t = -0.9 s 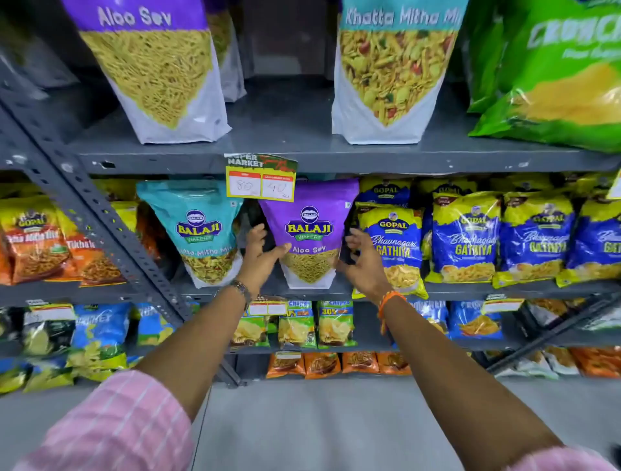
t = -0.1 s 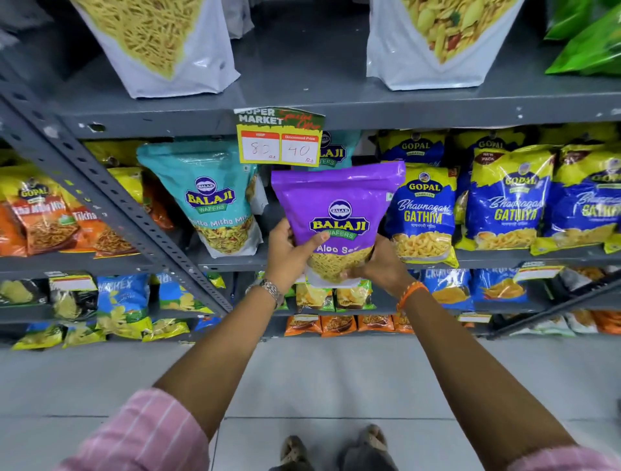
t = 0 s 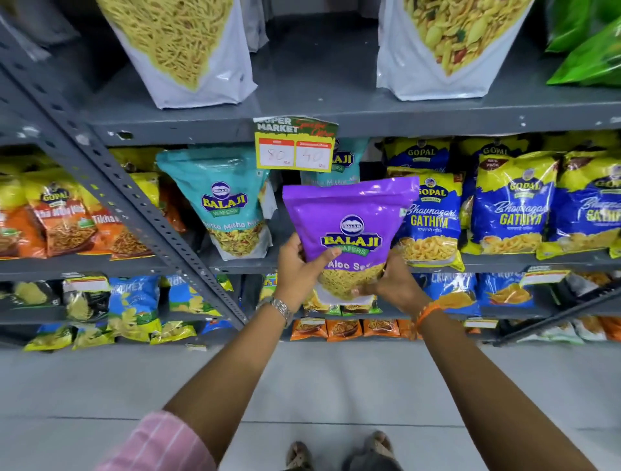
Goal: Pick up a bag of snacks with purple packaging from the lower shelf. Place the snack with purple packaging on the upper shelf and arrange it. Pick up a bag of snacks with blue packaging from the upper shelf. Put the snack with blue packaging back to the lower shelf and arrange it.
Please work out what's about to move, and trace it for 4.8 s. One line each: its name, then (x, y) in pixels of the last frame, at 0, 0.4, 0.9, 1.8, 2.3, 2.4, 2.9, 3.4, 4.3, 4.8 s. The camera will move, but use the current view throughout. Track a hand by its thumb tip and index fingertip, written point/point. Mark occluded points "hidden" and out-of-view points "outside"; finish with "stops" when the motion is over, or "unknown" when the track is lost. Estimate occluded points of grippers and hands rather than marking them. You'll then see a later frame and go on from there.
purple Balaji Aloo Sev bag: (350, 239) (366, 228) outside outside outside stops
teal Balaji Khatta Mitha bag: (451, 34) (451, 34) (451, 34) (451, 34) (451, 34) (451, 34) outside outside (472, 184) (355, 241)
left hand: (336, 253)/(325, 237) (346, 245)/(321, 224) outside outside outside outside outside outside (477, 248)/(442, 192) (356, 274)/(342, 253)
right hand: (355, 299)/(358, 260) (384, 319)/(388, 268) (363, 80)/outside (324, 40)/outside (395, 2)/outside outside (471, 42)/outside (534, 48)/outside (470, 282)/(479, 214) (364, 295)/(370, 255)

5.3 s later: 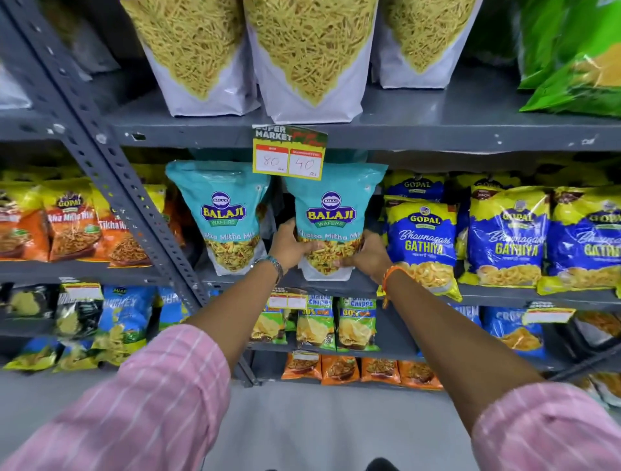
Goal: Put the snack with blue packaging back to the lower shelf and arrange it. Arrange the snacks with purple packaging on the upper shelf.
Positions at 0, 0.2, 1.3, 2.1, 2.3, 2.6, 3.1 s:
purple Balaji Aloo Sev bag: (310, 34) (310, 34) (310, 34) outside outside outside outside
left hand: (321, 246)/(311, 225) (319, 246)/(309, 224) (259, 60)/(221, 33) (351, 66)/(304, 30) (400, 58)/(350, 23) (439, 62)/(381, 25) (432, 70)/(382, 33)
right hand: (336, 269)/(345, 240) (336, 267)/(345, 240) (367, 50)/(405, 17) (381, 28)/outside (430, 27)/outside (456, 39)/(460, 5) (457, 38)/(462, 7)

